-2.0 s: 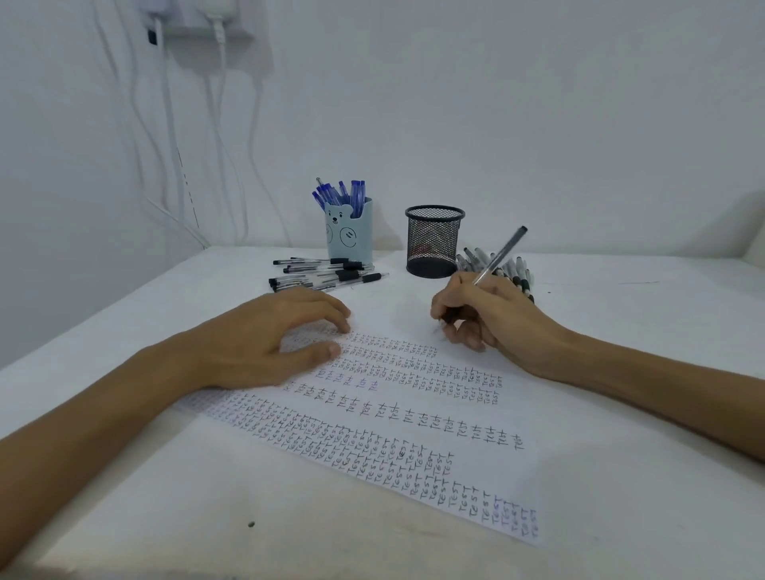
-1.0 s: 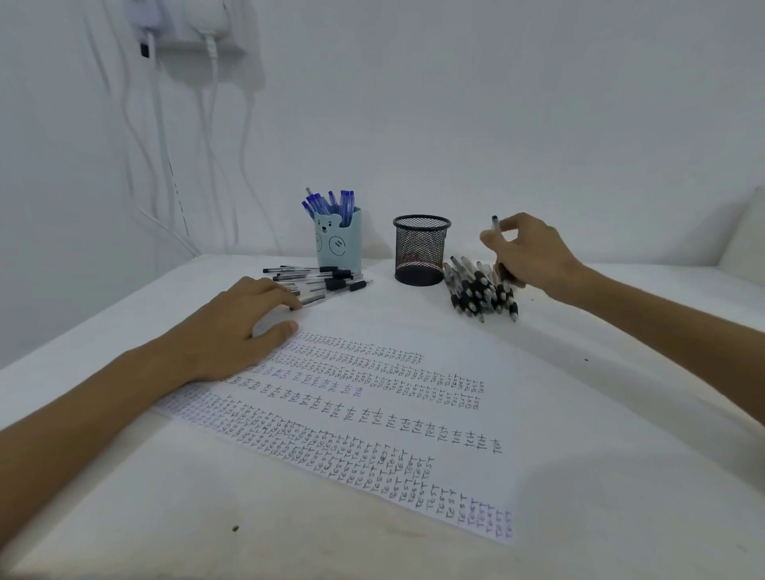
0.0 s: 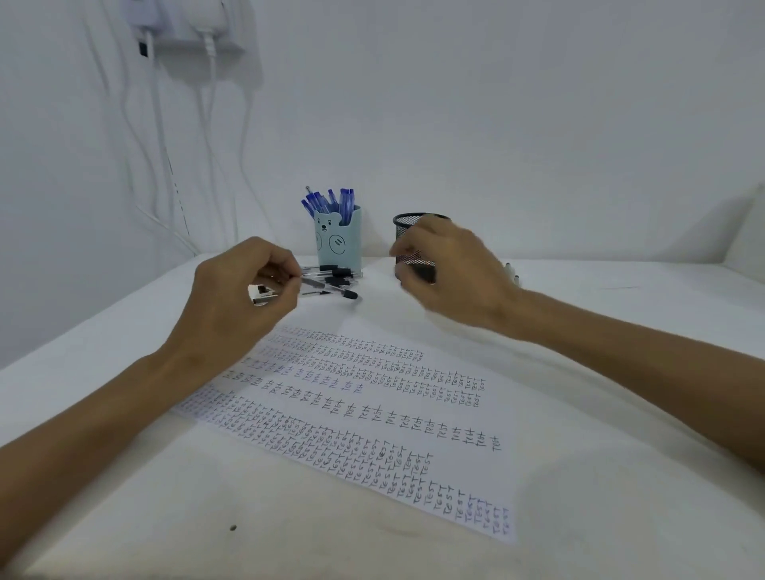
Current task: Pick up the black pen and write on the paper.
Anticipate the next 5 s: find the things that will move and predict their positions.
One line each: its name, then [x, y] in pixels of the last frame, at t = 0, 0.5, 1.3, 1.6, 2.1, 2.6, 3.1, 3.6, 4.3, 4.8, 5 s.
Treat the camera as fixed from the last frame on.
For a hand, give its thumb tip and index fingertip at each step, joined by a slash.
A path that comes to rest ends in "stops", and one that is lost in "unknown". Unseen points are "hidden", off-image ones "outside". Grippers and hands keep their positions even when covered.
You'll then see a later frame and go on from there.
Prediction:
black pen with clear barrel: [313, 283] [349, 283] [460, 284] [455, 290] [458, 295] [458, 297] [457, 294] [457, 294] [461, 290] [454, 296] [450, 296]
left hand: [292, 285]/[296, 272] [319, 296]/[317, 274] [354, 395]/[381, 358] [354, 396]/[379, 357] [355, 396]/[380, 358] [356, 396]/[379, 358] [354, 396]/[379, 359] [356, 395]/[379, 359] [354, 395]/[379, 358] [312, 315]/[326, 309] [303, 314]/[304, 312]
right hand: [404, 265]/[398, 255] [344, 298]/[383, 304] [432, 274]/[434, 312] [422, 312]/[421, 326] [430, 328]/[443, 335] [428, 333]/[441, 338] [427, 325]/[443, 333] [429, 323]/[444, 331] [433, 314]/[446, 320] [430, 283]/[427, 295] [443, 263]/[430, 296]

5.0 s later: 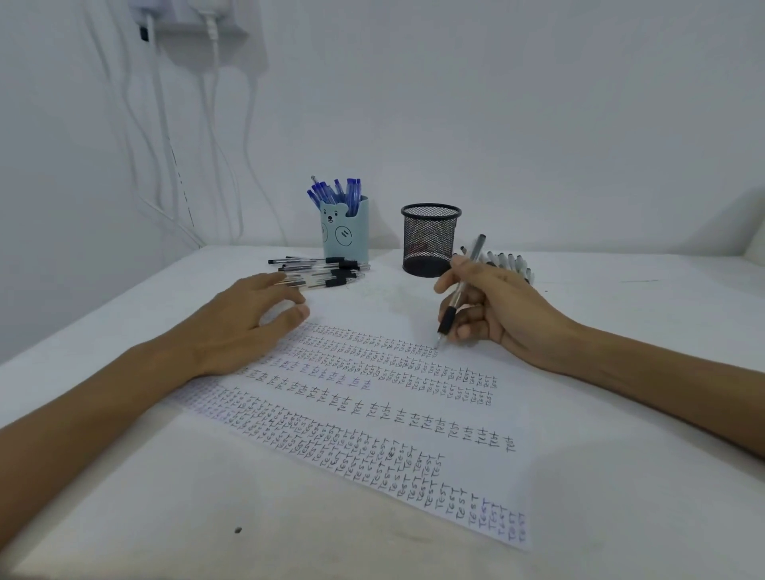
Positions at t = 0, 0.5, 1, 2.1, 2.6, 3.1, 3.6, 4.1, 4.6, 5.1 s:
black pen with clear barrel: [461, 289] [506, 240] [508, 266] hidden hidden hidden hidden hidden hidden hidden
black pen with clear barrel: [306, 286] [310, 289] [308, 298] [395, 289] [469, 249] [474, 286] stops
left hand: [309, 308]/[310, 306] [301, 318]/[292, 310] [275, 310]/[294, 307] [342, 304]/[354, 295] [368, 387]/[393, 352] stops
right hand: [454, 255]/[440, 289] [486, 214]/[510, 252] [492, 237]/[520, 263] [365, 289]/[425, 303] [453, 214]/[430, 267] [439, 282]/[437, 313] [440, 326]/[453, 339] stops

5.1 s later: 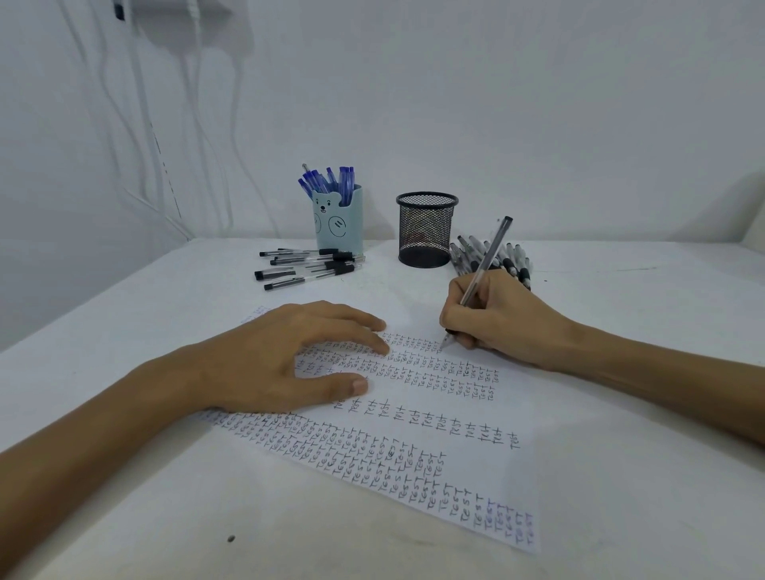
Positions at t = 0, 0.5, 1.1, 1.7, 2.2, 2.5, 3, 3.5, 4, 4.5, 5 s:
black pen with clear barrel: [478, 279] [480, 277] [475, 280] [469, 283] [501, 227] [500, 250] hidden hidden hidden hidden hidden
black pen with clear barrel: [311, 277] [311, 277] [311, 277] [309, 286] [304, 291] [305, 291] [323, 264] [347, 267] [437, 221] [476, 275] [482, 280]
left hand: [365, 382]/[392, 345] [365, 381]/[390, 345] [307, 312]/[316, 297] [290, 303]/[293, 294] [280, 307]/[292, 300] [279, 307]/[291, 300] [291, 276]/[296, 258] [316, 270]/[307, 243] [365, 358]/[379, 326] [373, 382]/[403, 355] [372, 385]/[398, 349]
right hand: [441, 319]/[456, 331] [443, 313]/[456, 325] [439, 280]/[441, 284] [447, 248]/[436, 274] [479, 224]/[516, 233] [474, 229]/[507, 250] [408, 234]/[408, 230] [349, 274]/[374, 275] [408, 227]/[432, 271] [437, 291]/[445, 315] [449, 319]/[466, 328]

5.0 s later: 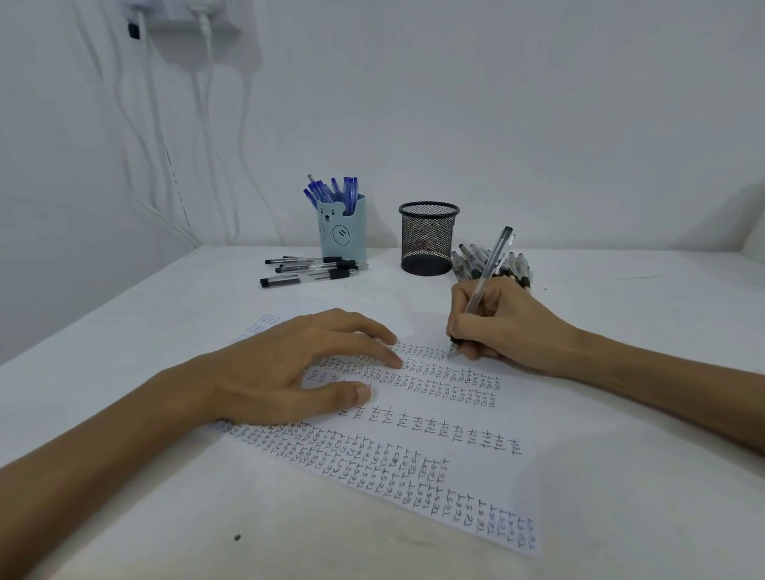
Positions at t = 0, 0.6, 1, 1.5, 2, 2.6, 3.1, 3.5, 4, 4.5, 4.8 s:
black pen with clear barrel: [480, 288] [478, 286] [478, 287] [479, 287] [497, 270] [468, 293] [509, 239] [500, 259] hidden hidden hidden
white sheet of paper with handwriting: [379, 402] [379, 402] [379, 402] [379, 402] [379, 402] [379, 402] [379, 402] [379, 402] [379, 402] [379, 402] [328, 404]
left hand: [374, 390]/[399, 355] [370, 387]/[402, 360] [373, 392]/[398, 356] [374, 390]/[399, 352] [368, 381]/[397, 359] [310, 317]/[324, 306] [311, 318]/[326, 308] [307, 319]/[325, 307] [313, 318]/[323, 309] [308, 319]/[309, 309] [297, 314]/[288, 314]
right hand: [449, 326]/[465, 336] [449, 325]/[465, 334] [449, 323]/[463, 334] [449, 320]/[466, 330] [462, 292]/[465, 311] [459, 257]/[442, 303] [481, 221]/[496, 224] [479, 227]/[507, 252] [417, 240]/[424, 253] [312, 272]/[309, 265] [312, 269]/[316, 265]

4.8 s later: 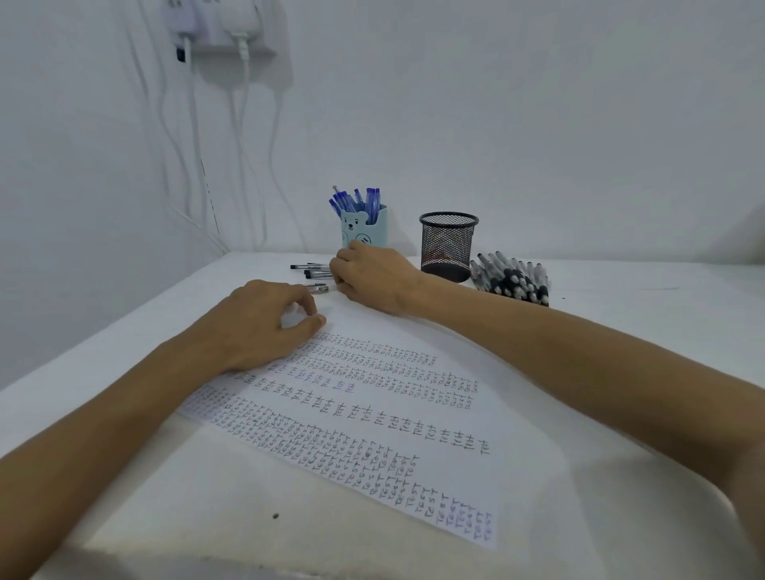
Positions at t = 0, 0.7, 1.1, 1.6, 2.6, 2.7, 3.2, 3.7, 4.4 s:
black pen with clear barrel: [335, 285] [397, 251] [437, 241] [453, 287] [451, 296] [450, 295] [448, 293] [449, 292] [461, 279]
white sheet of paper with handwriting: [356, 399] [339, 394] stops
left hand: [324, 316]/[314, 317] [332, 316]/[327, 311] [362, 335]/[365, 323] [377, 388]/[396, 347] [383, 390]/[410, 353] [384, 390]/[411, 354] [384, 393]/[411, 354] [384, 391]/[411, 353] [383, 385]/[408, 353]
right hand: [336, 275]/[339, 271] [360, 237]/[412, 270] [403, 216]/[397, 264] [413, 304]/[420, 328] [418, 336]/[430, 343] [417, 337]/[428, 343] [418, 333]/[431, 340] [418, 332]/[430, 339] [421, 292]/[430, 314]

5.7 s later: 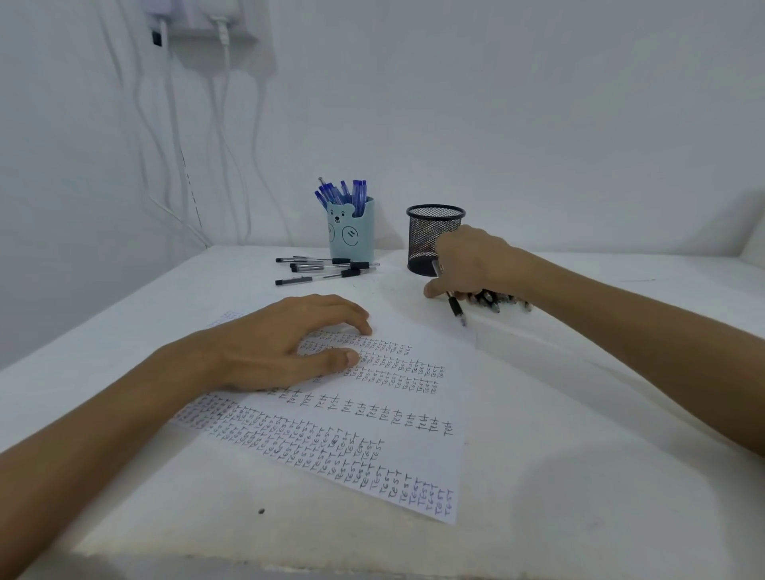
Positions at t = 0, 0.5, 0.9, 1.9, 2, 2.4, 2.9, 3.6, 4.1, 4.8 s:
black pen with clear barrel: [448, 293] [468, 304] hidden hidden hidden hidden hidden hidden hidden hidden
black pen with clear barrel: [332, 267] [332, 267] [335, 266] [396, 264] [407, 273] [432, 280] [444, 279] stops
left hand: [357, 354]/[375, 333] [356, 350]/[374, 333] [320, 317]/[333, 318] [333, 332]/[343, 321] [343, 345]/[359, 326] [369, 374]/[389, 344] stops
right hand: [428, 291]/[451, 280] [391, 275]/[400, 272] [355, 253]/[347, 248] [356, 226]/[402, 267] [368, 223]/[401, 276] [422, 249]/[400, 303] [411, 315]/[416, 326] [411, 331]/[419, 335] [413, 327]/[426, 334] [415, 321]/[430, 331]

